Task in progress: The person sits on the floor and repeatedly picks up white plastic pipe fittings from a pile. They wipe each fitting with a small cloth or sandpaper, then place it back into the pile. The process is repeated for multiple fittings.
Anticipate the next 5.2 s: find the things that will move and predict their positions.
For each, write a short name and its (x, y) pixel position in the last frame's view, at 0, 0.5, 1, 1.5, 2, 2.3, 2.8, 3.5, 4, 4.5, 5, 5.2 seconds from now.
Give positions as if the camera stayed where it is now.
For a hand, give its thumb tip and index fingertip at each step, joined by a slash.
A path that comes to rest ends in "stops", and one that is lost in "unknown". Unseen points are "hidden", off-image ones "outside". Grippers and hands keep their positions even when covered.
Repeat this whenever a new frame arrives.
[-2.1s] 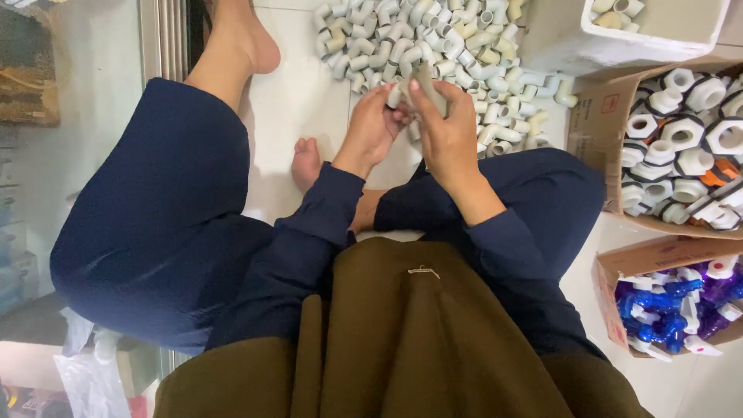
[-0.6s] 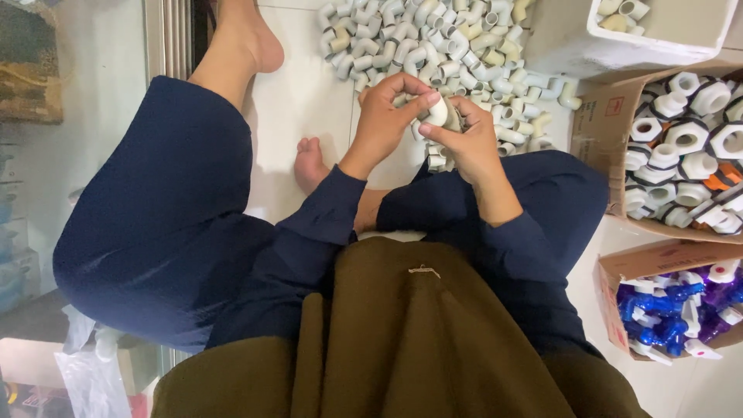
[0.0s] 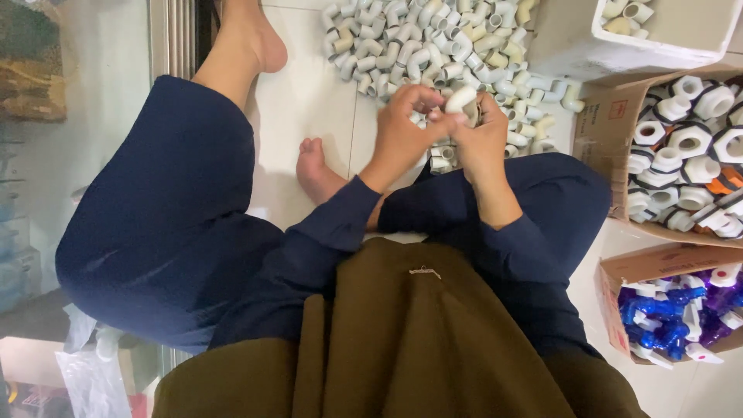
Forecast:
grey-beige wiping cloth: (470, 114) (467, 93) (456, 122) (456, 140) (476, 103) (550, 99) (459, 105) (444, 82) (438, 82) (410, 81) (437, 76) (435, 88)
white plastic elbow fitting: (460, 100) (438, 101) (434, 105) (434, 103) (458, 105) hidden hidden hidden hidden hidden hidden hidden
white plastic elbow fitting: hidden hidden hidden hidden hidden hidden (402, 96) (426, 84) (402, 68) (393, 63) (418, 35) (407, 36)
left hand: (462, 118)/(442, 101) (436, 98)/(441, 90) (434, 120)/(427, 97) (403, 100)/(426, 103) (439, 130)/(439, 97) (397, 118)/(396, 100) (402, 105)/(394, 101) (426, 73)/(419, 83) (369, 72)/(384, 58) (386, 67)/(410, 53) (418, 75)/(437, 55) (400, 67)/(422, 47)
right hand: (439, 113)/(458, 109) (453, 103)/(466, 87) (437, 114)/(442, 104) (441, 123)/(443, 119) (475, 125)/(473, 93) (556, 63)/(556, 48) (456, 110)/(468, 84) (423, 99)/(436, 45) (397, 90)/(416, 72) (383, 85)/(405, 43) (417, 79)/(425, 66) (420, 85)/(423, 69)

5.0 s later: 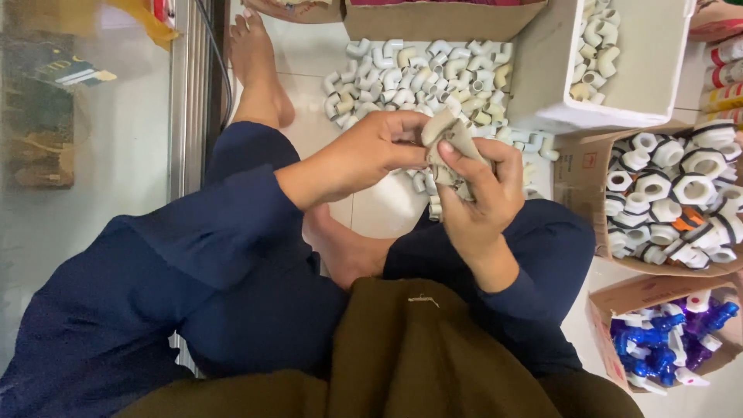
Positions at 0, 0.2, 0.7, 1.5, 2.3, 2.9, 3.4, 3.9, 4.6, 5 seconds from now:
grey-beige wiping cloth: (457, 157) (458, 167) (438, 161) (578, 113) (473, 175) (461, 147) (462, 149) (460, 177) (471, 199) (489, 167)
white plastic elbow fitting: (439, 123) (429, 124) (420, 150) hidden hidden hidden hidden hidden hidden hidden
white plastic elbow fitting: hidden hidden hidden hidden (452, 131) (432, 120) (438, 146) (441, 179) (484, 151) (489, 128)
left hand: (439, 155)/(454, 137) (424, 149)/(441, 132) (398, 153)/(427, 139) (435, 158)/(441, 123) (447, 141)/(450, 109) (423, 95)/(415, 123) (447, 114)/(419, 139) (456, 162)/(442, 158) (459, 143)/(483, 140) (459, 160)/(470, 131)
right hand: (438, 157)/(447, 149) (442, 164)/(448, 154) (421, 163)/(446, 148) (601, 77)/(563, 82) (466, 151)/(454, 129) (448, 152)/(439, 135) (444, 153)/(458, 120) (423, 189)/(423, 181) (526, 147)/(449, 164) (474, 146)/(472, 150)

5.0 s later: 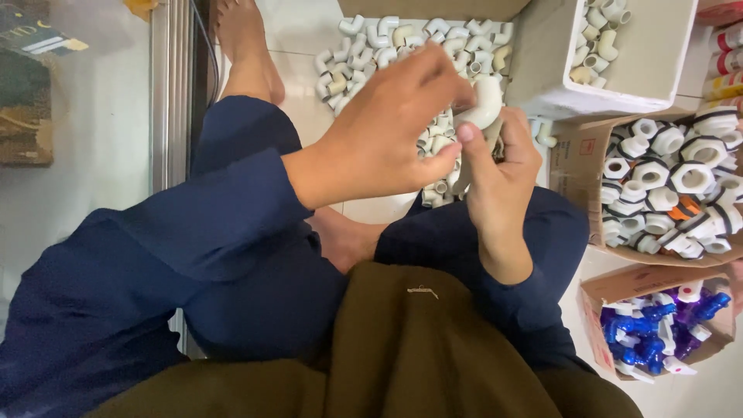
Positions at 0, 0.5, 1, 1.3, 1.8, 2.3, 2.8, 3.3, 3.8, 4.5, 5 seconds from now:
grey-beige wiping cloth: (483, 145) (461, 143) (464, 109) (474, 138) (461, 115) (444, 127) (437, 132) (461, 130) (416, 129) (453, 118) (467, 138)
white plastic elbow fitting: (484, 102) (459, 92) (432, 120) (441, 138) hidden hidden hidden hidden hidden hidden hidden
white plastic elbow fitting: hidden hidden hidden hidden hidden hidden hidden (422, 130) (402, 102) (434, 125) (435, 130)
left hand: (451, 136)/(463, 104) (453, 114)/(444, 99) (428, 119)/(430, 118) (427, 128)/(428, 112) (416, 117)/(412, 112) (414, 126)/(409, 120) (411, 127)/(407, 120) (422, 133)/(427, 135) (394, 100)/(401, 118) (429, 111)/(422, 116) (441, 129)/(426, 104)
right hand: (468, 122)/(466, 127) (444, 125)/(462, 108) (448, 126)/(453, 94) (446, 147)/(444, 141) (457, 120)/(456, 114) (441, 133)/(451, 126) (432, 142)/(444, 130) (438, 119)/(461, 104) (423, 135)/(411, 122) (449, 136)/(449, 101) (418, 146)/(450, 126)

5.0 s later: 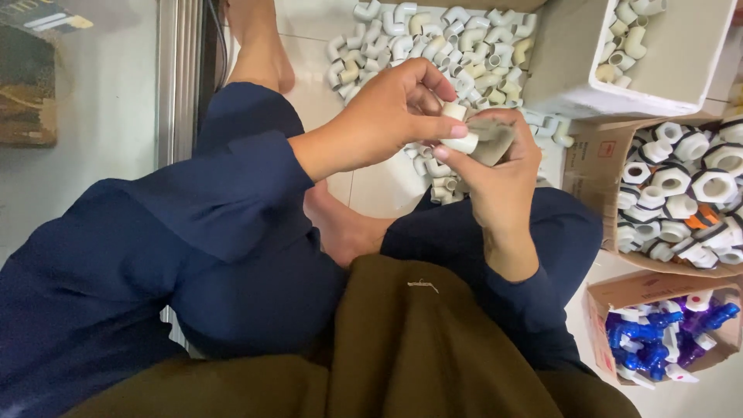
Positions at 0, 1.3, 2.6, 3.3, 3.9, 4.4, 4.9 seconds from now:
grey-beige wiping cloth: (491, 139) (479, 160) (532, 139) (441, 112) (465, 114) (450, 145) (479, 153)
white plastic elbow fitting: (457, 130) (480, 117) (537, 79) hidden hidden hidden hidden
white plastic elbow fitting: hidden hidden hidden hidden (441, 104) (425, 121) (459, 135)
left hand: (464, 129)/(448, 102) (466, 134)/(491, 93) (441, 160)/(455, 110) (434, 129)/(437, 116) (427, 112)/(406, 121) (440, 102)/(428, 131) (468, 151)/(475, 138)
right hand: (438, 146)/(473, 126) (483, 129)/(473, 135) (537, 114)/(516, 107) (431, 125)/(440, 112) (439, 121)/(462, 104) (447, 147)/(440, 137) (457, 147)/(465, 118)

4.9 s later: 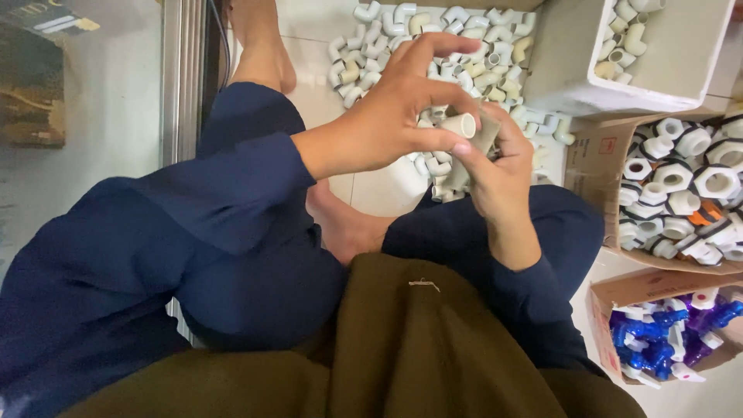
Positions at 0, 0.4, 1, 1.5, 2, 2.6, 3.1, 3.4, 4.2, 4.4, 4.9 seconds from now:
grey-beige wiping cloth: (478, 145) (471, 196) (464, 141) (497, 123) (484, 157) (476, 135) (483, 139) (606, 85) (449, 109) (491, 138) (436, 143)
white plastic elbow fitting: (457, 127) (459, 150) (462, 88) (467, 125) (479, 121) (435, 114) (445, 136) hidden hidden hidden hidden
white plastic elbow fitting: hidden hidden hidden hidden hidden hidden hidden hidden hidden (466, 111) (411, 143)
left hand: (467, 141)/(473, 129) (463, 162)/(483, 150) (448, 87)/(462, 99) (459, 109)/(454, 140) (473, 135)/(466, 120) (440, 129)/(426, 109) (431, 149)/(436, 124) (437, 143)/(439, 105) (376, 152)/(376, 136) (445, 107)/(441, 99) (410, 133)/(413, 138)
right hand: (456, 139)/(464, 110) (460, 162)/(448, 162) (451, 127)/(472, 119) (504, 123)/(490, 81) (486, 139)/(482, 127) (461, 139)/(475, 109) (457, 140)/(458, 120) (670, 54)/(606, 52) (429, 124)/(440, 111) (479, 113)/(475, 110) (422, 155)/(428, 130)

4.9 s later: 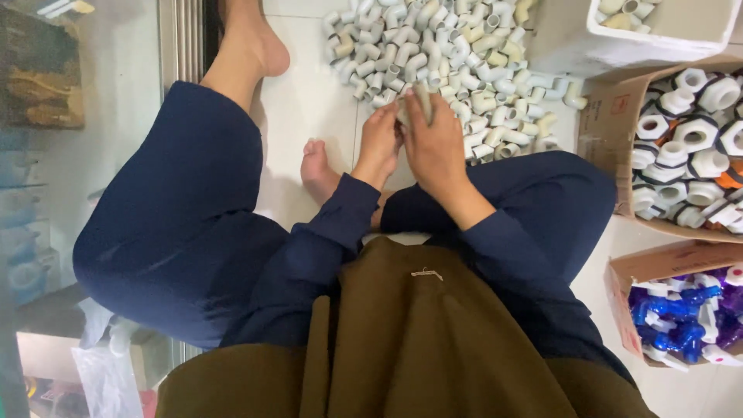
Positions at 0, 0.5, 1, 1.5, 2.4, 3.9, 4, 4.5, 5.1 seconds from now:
grey-beige wiping cloth: (419, 104) (404, 112) (430, 110) (421, 113) (439, 100) (435, 101) (442, 112) (518, 105) (444, 100)
white plastic elbow fitting: (401, 110) (390, 93) (409, 99) (401, 93) (428, 103) (407, 99) (412, 106) (554, 87) hidden
white plastic elbow fitting: hidden hidden hidden hidden hidden hidden hidden (411, 126) (431, 116)
left hand: (398, 100)/(402, 105) (381, 88)/(391, 96) (402, 90)/(407, 90) (402, 91)/(404, 97) (423, 113)/(429, 104) (398, 89)/(401, 96) (402, 89)/(408, 103) (410, 129)/(404, 127) (426, 107)/(431, 103)
right hand: (406, 118)/(408, 91) (414, 125)/(398, 100) (409, 115)/(421, 97) (403, 115)/(414, 95) (443, 93)/(433, 75) (413, 108)/(421, 89) (428, 100)/(426, 92) (517, 87)/(513, 80) (439, 106)/(441, 86)

